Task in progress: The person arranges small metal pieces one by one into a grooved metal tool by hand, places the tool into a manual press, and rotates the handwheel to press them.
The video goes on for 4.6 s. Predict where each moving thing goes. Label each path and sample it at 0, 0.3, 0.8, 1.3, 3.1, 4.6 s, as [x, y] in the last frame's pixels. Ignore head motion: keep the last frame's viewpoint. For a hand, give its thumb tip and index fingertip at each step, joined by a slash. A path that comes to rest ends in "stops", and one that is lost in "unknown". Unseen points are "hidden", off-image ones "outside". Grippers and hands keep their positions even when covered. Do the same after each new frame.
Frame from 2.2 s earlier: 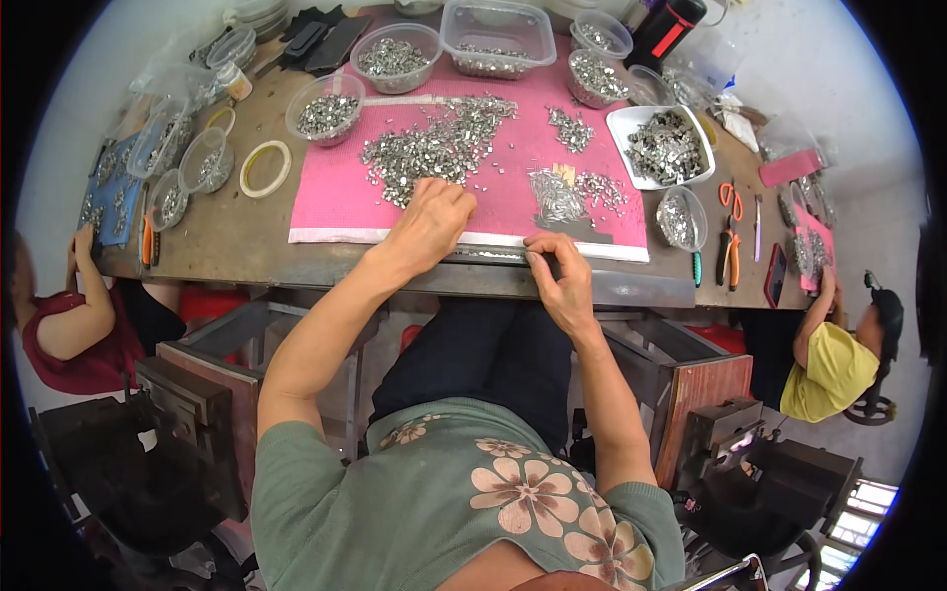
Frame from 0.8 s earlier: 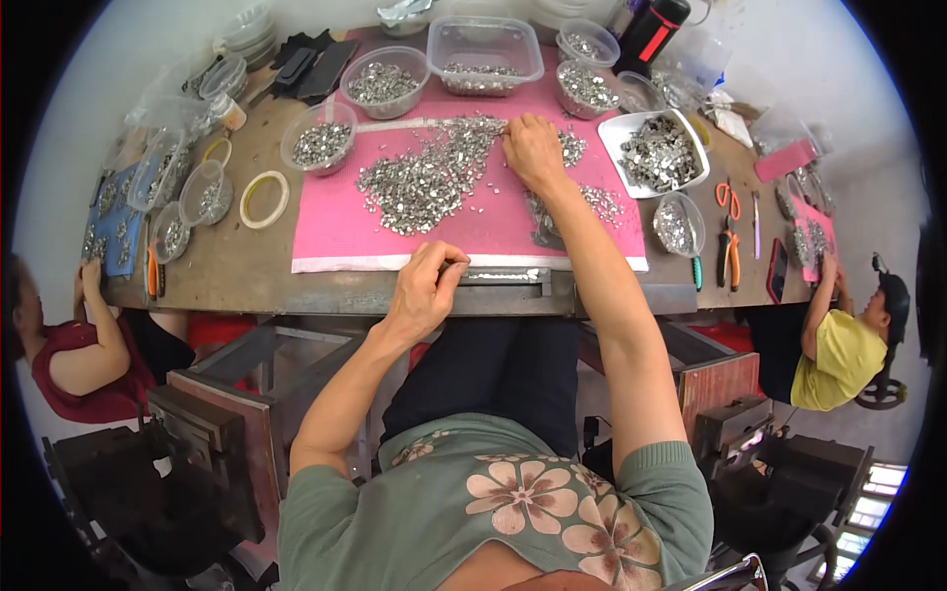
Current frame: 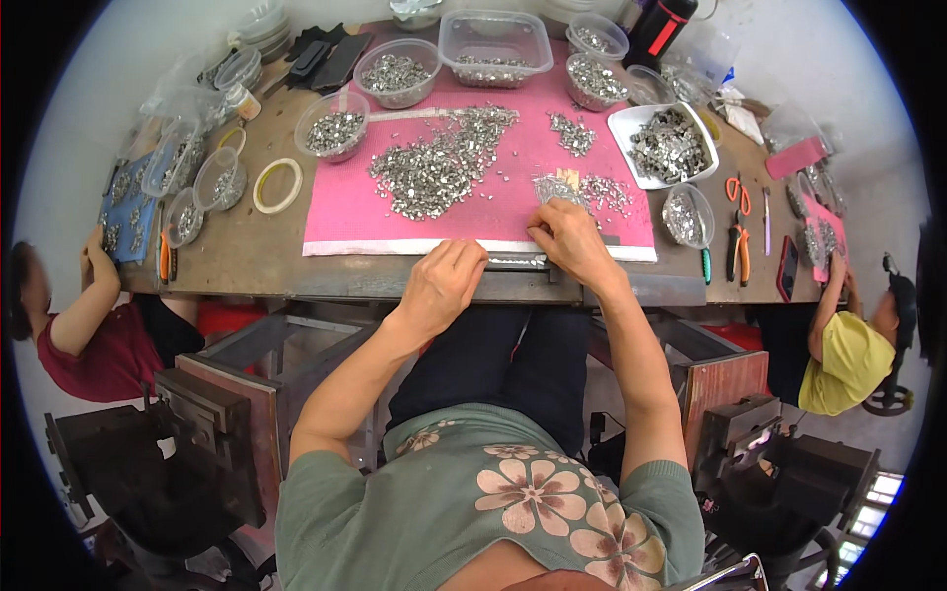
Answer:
right hand: [532, 228]/[536, 220] [541, 243]/[543, 237] [534, 263]/[537, 258] [544, 187]/[543, 184] [528, 260]/[530, 256] [553, 246]/[553, 237]

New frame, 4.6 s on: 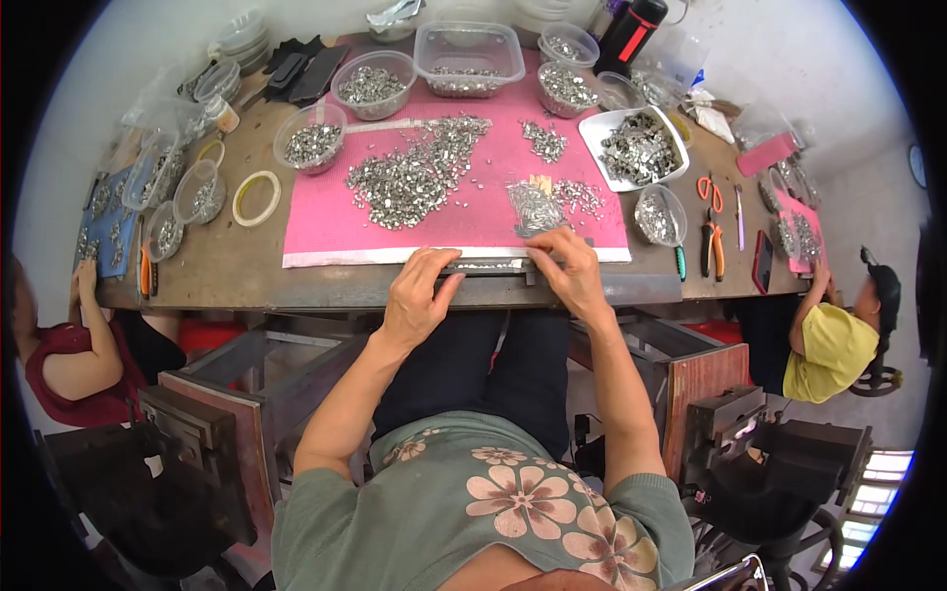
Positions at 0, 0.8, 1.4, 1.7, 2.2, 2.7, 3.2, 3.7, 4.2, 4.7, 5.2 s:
left hand: [459, 275]/[455, 254] [341, 186]/[338, 179] [356, 182]/[352, 179] [363, 187]/[360, 184] [432, 242]/[429, 239] [433, 241]/[430, 238] [467, 265]/[466, 261] [474, 270]/[474, 264] [476, 274]/[475, 258] [417, 166]/[413, 161] [411, 149]/[406, 149]
right hand: [531, 252]/[530, 244] [523, 233]/[523, 227] [527, 253]/[528, 249] [523, 264]/[525, 260] [523, 268]/[520, 261] [520, 234]/[513, 230] [527, 235]/[530, 231] [522, 263]/[526, 260] [515, 266]/[516, 261] [516, 273]/[512, 264] [541, 237]/[537, 232]

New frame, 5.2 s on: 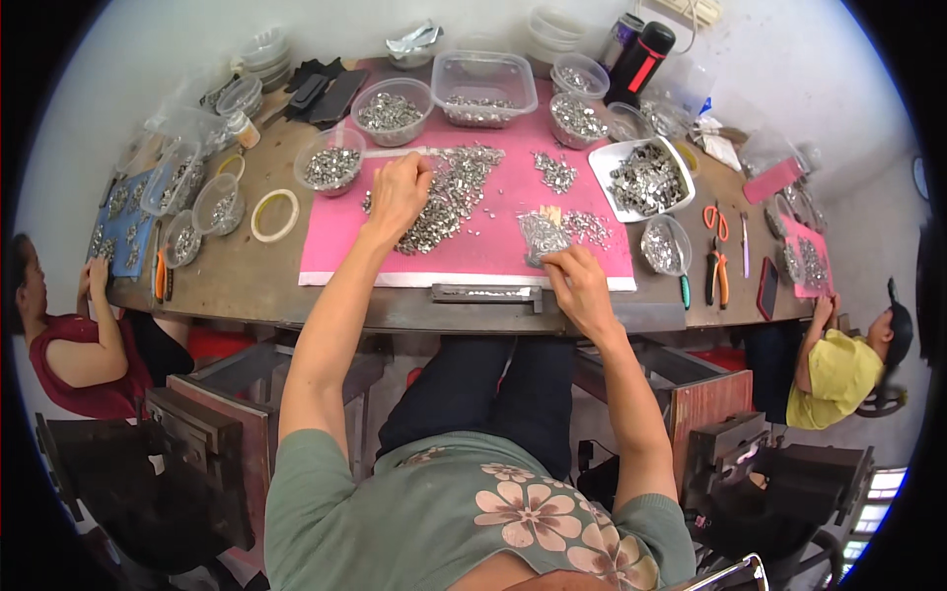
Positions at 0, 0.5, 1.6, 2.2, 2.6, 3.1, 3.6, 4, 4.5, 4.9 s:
left hand: [425, 176]/[420, 176] [443, 206]/[443, 204] [475, 280]/[476, 273] [488, 290]/[487, 286] [491, 297]/[490, 293] [492, 299]/[489, 294] [439, 238]/[440, 228] [406, 179]/[398, 177] [462, 231]/[459, 229] [464, 252]/[461, 250]
right hand: [549, 266]/[545, 261] [528, 256]/[532, 252] [517, 295]/[520, 289] [523, 288]/[521, 278] [498, 227]/[494, 223] [439, 175]/[436, 171] [433, 177]/[434, 174] [502, 243]/[504, 237] [509, 294]/[510, 289] [504, 297]/[503, 290]

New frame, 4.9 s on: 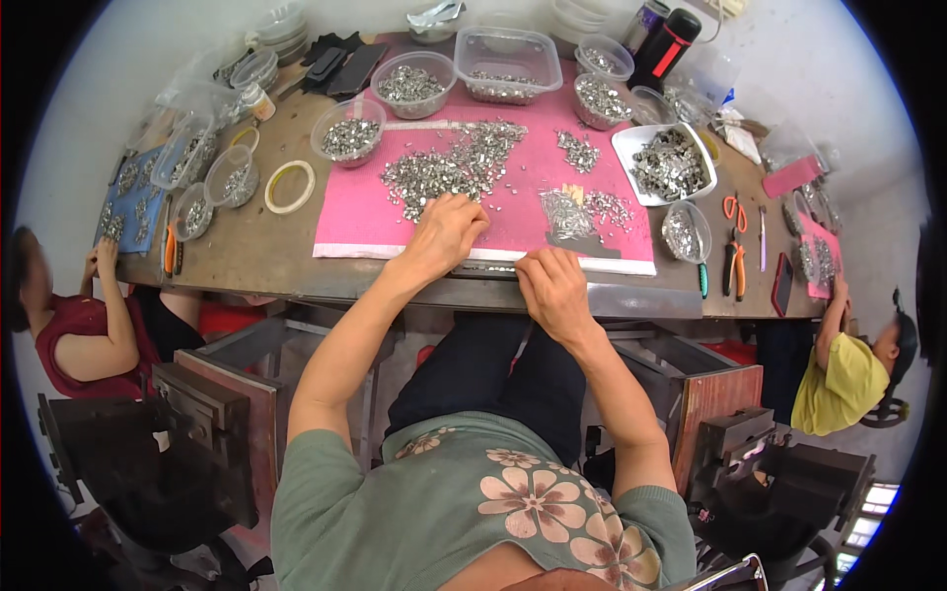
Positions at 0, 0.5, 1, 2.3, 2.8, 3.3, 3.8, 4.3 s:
grooved dark metal tool: [500, 270] [508, 273] [517, 273] [490, 260] [623, 334] [725, 440] stops
dark iron press handwheel: [775, 567] [775, 567] [775, 567] [775, 567] [775, 567] [775, 567] [775, 567] [790, 584]
left hand: [484, 226]/[480, 224] [488, 239]/[486, 235] [518, 266]/[518, 261] [457, 268]/[451, 229] [589, 307]/[603, 290] [744, 411]/[756, 410] [742, 436]/[752, 423] [695, 472]/[740, 433]
right hand: [523, 273]/[522, 266] [566, 261]/[561, 248] [575, 262]/[573, 251] [533, 287]/[543, 253] [639, 392]/[669, 372] [696, 462]/[708, 478] [707, 564]/[717, 578] outside

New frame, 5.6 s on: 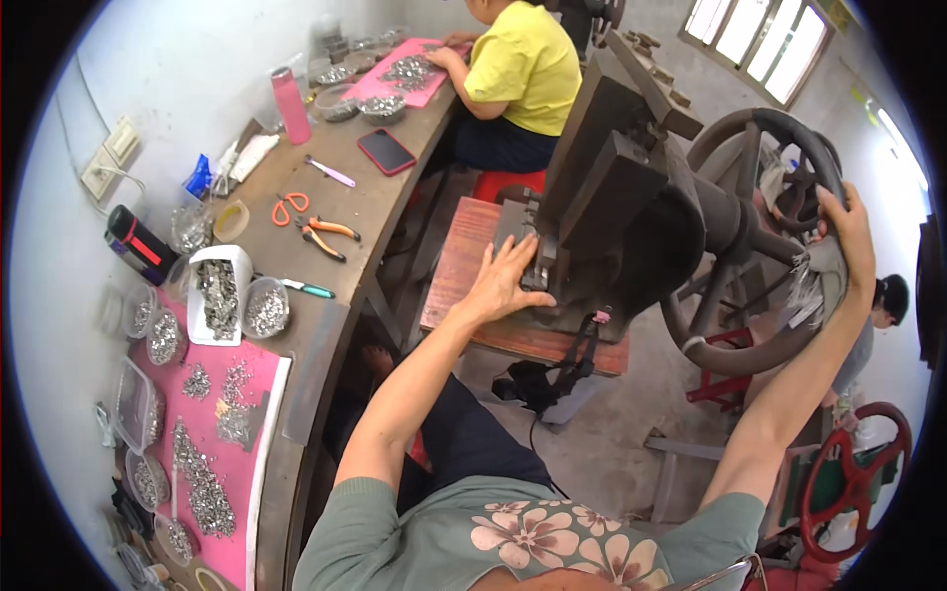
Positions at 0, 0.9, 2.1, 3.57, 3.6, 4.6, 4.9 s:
grooved dark metal tool: [533, 257] [537, 254] [299, 456] [271, 459] [273, 459] [273, 470] [275, 471]
dark iron press handwheel: [759, 242] [755, 244] [677, 325] stops
left hand: [550, 305]/[531, 237] [528, 260]/[530, 221] [301, 471]/[286, 469] [266, 479]/[254, 474] [267, 478]/[254, 473] [280, 523]/[263, 518] [281, 488]/[245, 487]
right hand: [820, 191]/[824, 200] [824, 183]/[844, 148] outside [285, 444]/[271, 431] [283, 440]/[271, 430] [283, 443]/[264, 431] [271, 441]/[263, 441]

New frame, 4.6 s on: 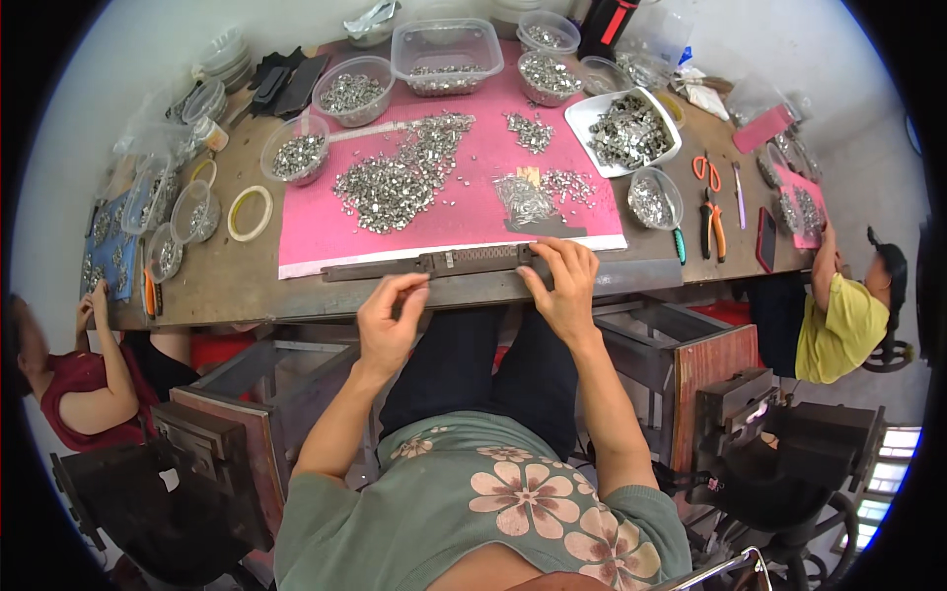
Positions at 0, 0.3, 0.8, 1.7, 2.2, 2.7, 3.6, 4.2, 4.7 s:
left hand: [425, 292]/[421, 271] [465, 276]/[449, 236] [465, 275]/[452, 249] [332, 541]/[304, 535] outside [557, 211]/[559, 206] [540, 209]/[542, 203] [488, 258]/[493, 249] [495, 258]/[494, 252]
right hand: [526, 265]/[536, 243] [518, 250]/[516, 242] [518, 250]/[516, 243] [624, 173]/[627, 160] [574, 214]/[577, 209] [569, 214]/[574, 210] [576, 214]/[581, 212] [511, 257]/[512, 250] [573, 230]/[575, 226]

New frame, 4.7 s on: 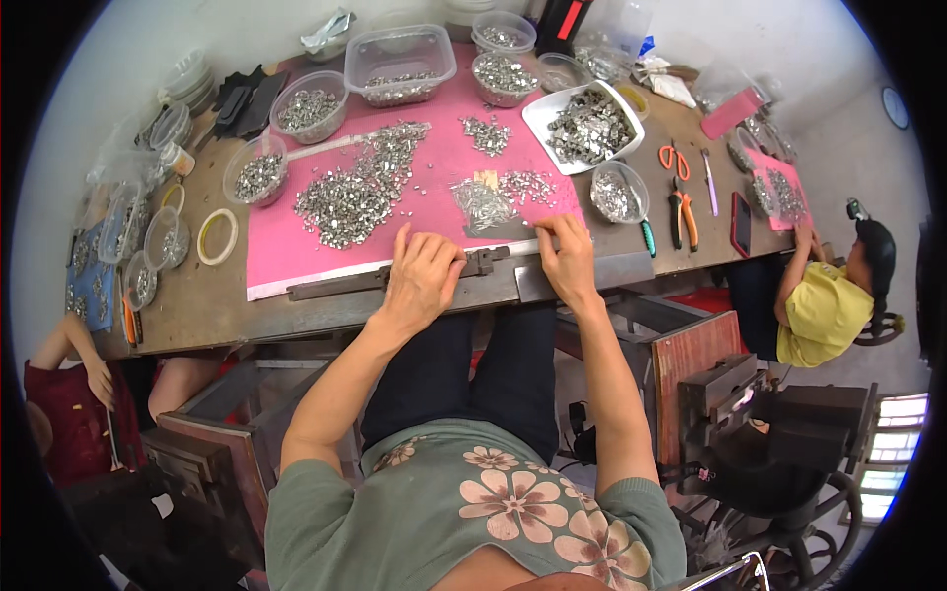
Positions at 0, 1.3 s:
left hand: [458, 264]/[456, 258] [429, 262]/[430, 256]

